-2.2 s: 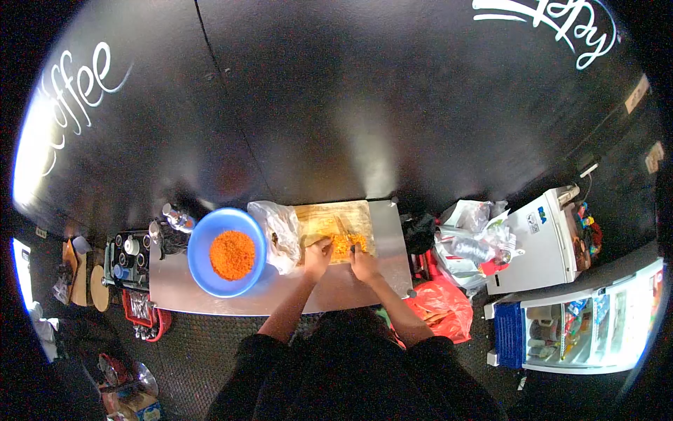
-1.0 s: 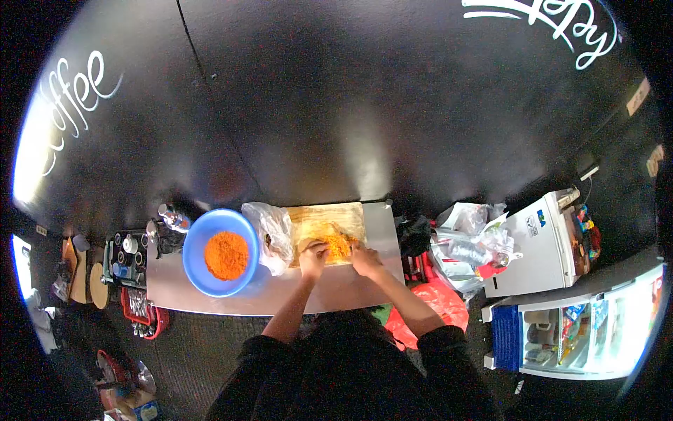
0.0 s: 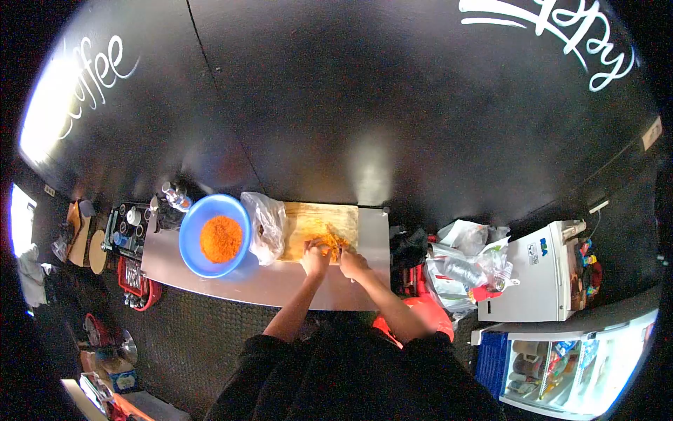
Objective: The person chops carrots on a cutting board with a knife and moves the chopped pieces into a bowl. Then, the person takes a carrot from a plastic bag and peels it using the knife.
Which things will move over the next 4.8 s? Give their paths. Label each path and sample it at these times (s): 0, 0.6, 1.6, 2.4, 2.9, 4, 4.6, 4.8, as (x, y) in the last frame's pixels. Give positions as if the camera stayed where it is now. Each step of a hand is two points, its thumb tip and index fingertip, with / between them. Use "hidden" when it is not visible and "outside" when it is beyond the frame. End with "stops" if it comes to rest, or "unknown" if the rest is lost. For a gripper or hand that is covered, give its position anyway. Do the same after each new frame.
black-handled kitchen knife: (339, 245) (335, 243) (331, 243) (353, 244) (347, 244) (339, 246) stops
left hand: (329, 252)/(328, 249) (328, 252)/(327, 250) (323, 253)/(324, 249) (314, 248)/(319, 241) (315, 249)/(319, 243) (329, 241)/(332, 238) stops

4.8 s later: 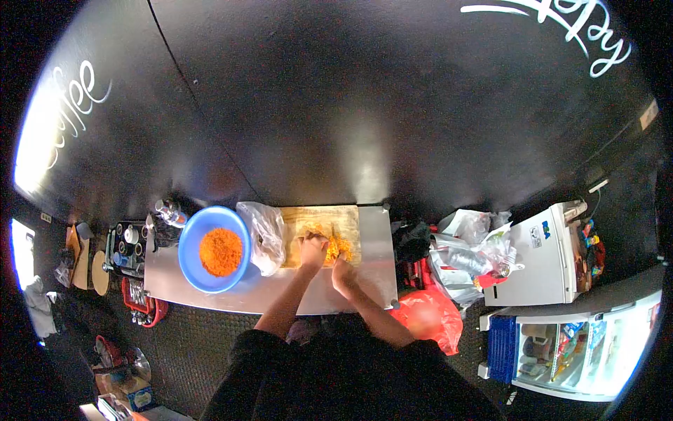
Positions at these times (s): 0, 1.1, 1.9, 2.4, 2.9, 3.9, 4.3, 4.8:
black-handled kitchen knife: (336, 246) (332, 242) (326, 243) (327, 243) (324, 245) (322, 249) (320, 250) (317, 245)
left hand: (327, 244)/(326, 242) (312, 248)/(312, 245) (313, 256)/(313, 253) (309, 236)/(308, 232) (312, 243)/(312, 241) (304, 252)/(304, 248) (308, 254)/(309, 252) (301, 256)/(301, 254)
right hand: (335, 262)/(344, 260) (333, 258)/(338, 253) (321, 261)/(329, 254) (331, 260)/(335, 253) (325, 257)/(331, 253) (321, 263)/(325, 257) (321, 263)/(325, 259) (316, 259)/(321, 256)

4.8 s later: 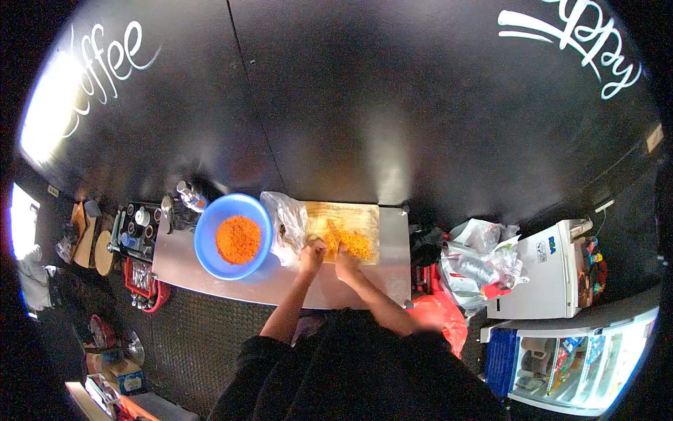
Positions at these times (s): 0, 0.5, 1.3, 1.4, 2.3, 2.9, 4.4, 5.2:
black-handled kitchen knife: (339, 240) (350, 239) (355, 243) (356, 241) (350, 243) (350, 241) (346, 240) (344, 239)
left hand: (322, 250)/(323, 248) (325, 252)/(325, 246) (336, 249)/(335, 239) (336, 248)/(336, 239) (336, 249)/(335, 243) (334, 249)/(334, 241) (336, 233)/(337, 231) (327, 236)/(331, 233)
right hand: (337, 253)/(341, 251) (350, 254)/(359, 245) (353, 261)/(361, 255) (355, 257)/(363, 250) (350, 259)/(355, 253) (349, 260)/(354, 253) (345, 255)/(351, 249) (342, 260)/(349, 247)

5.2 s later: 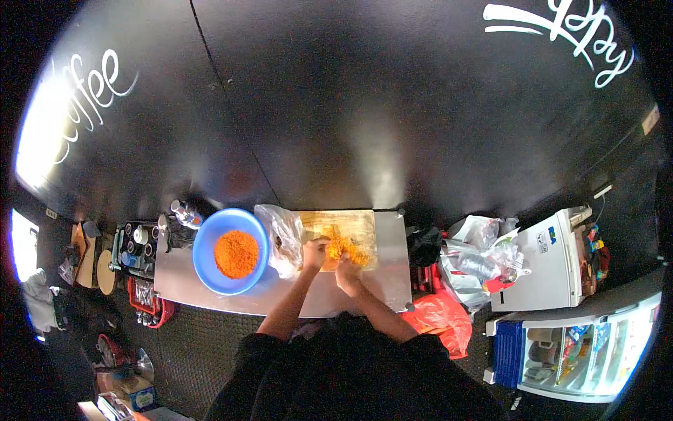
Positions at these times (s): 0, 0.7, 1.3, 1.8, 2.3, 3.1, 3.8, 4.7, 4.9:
black-handled kitchen knife: (341, 247) (338, 249) (338, 250) (345, 260) (352, 261) (355, 262) (352, 260) stops
left hand: (323, 245)/(327, 242) (323, 252)/(326, 247) (322, 252)/(326, 247) (343, 254)/(328, 238) (344, 245)/(323, 231) (333, 239)/(328, 236) (328, 245)/(329, 242) (354, 254)/(322, 229) (355, 255)/(321, 229)
right hand: (341, 268)/(346, 255) (333, 263)/(341, 254) (335, 254)/(338, 262) (361, 245)/(344, 263) (369, 246)/(354, 267) (368, 252)/(359, 275) (356, 260)/(355, 272) (358, 270)/(361, 257) (362, 269)/(363, 256)

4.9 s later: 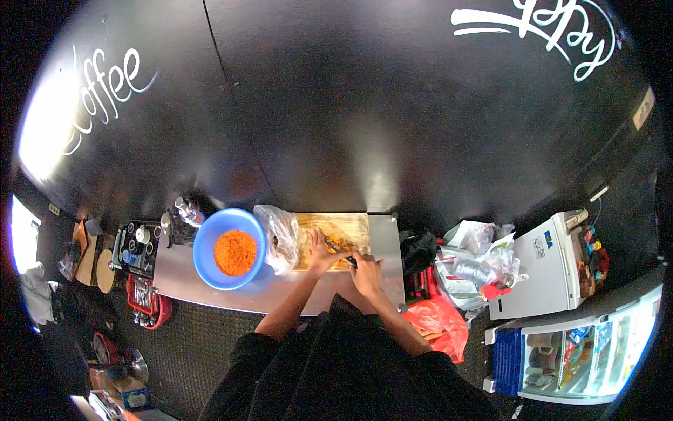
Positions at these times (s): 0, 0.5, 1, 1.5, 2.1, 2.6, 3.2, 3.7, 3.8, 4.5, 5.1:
black-handled kitchen knife: (343, 254) (350, 256) (356, 257) (356, 252) (358, 257) stops
left hand: (348, 253)/(316, 228) (340, 244)/(314, 222) (333, 238)/(323, 232) (330, 237)/(325, 237) (361, 253)/(341, 226) (353, 245)/(341, 228) (327, 239)/(330, 235) (359, 259)/(334, 230) (358, 258)/(334, 230) (328, 242)/(329, 241) (331, 243)/(335, 240)
right hand: (354, 266)/(355, 253) (359, 267)/(362, 257) (365, 270)/(368, 261) (368, 266)/(370, 256) (363, 265)/(364, 253) (369, 266)/(370, 258) (370, 271)/(372, 264) stops

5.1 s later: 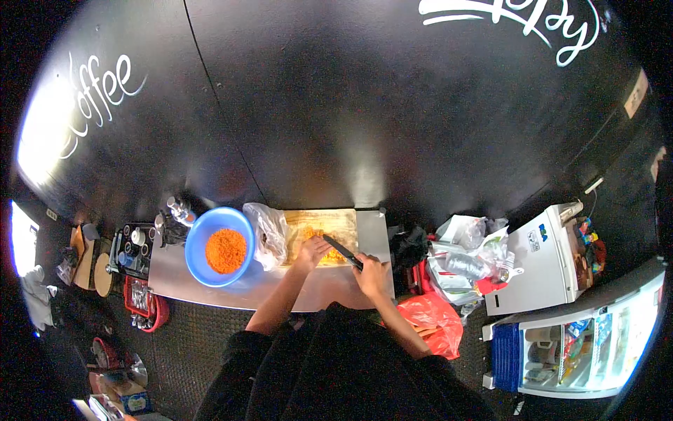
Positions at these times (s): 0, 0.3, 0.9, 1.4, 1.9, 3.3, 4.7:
black-handled kitchen knife: (346, 253) (347, 253) (352, 248) (357, 262) (332, 255) (326, 251) (217, 268)
small pile of chopped carrot: (330, 252) (330, 252) (330, 252) (330, 252) (319, 241) (307, 243) (180, 259)
left hand: (317, 238)/(321, 235) (325, 241)/(322, 234) (317, 238)/(319, 235) (310, 245)/(305, 227) (319, 254)/(319, 233) (311, 239)/(313, 225) (221, 258)/(212, 243)
right hand: (355, 266)/(358, 259) (356, 266)/(358, 256) (361, 264)/(365, 257) (356, 274)/(363, 271) (329, 266)/(337, 263) (328, 257)/(334, 254) (220, 268)/(221, 275)

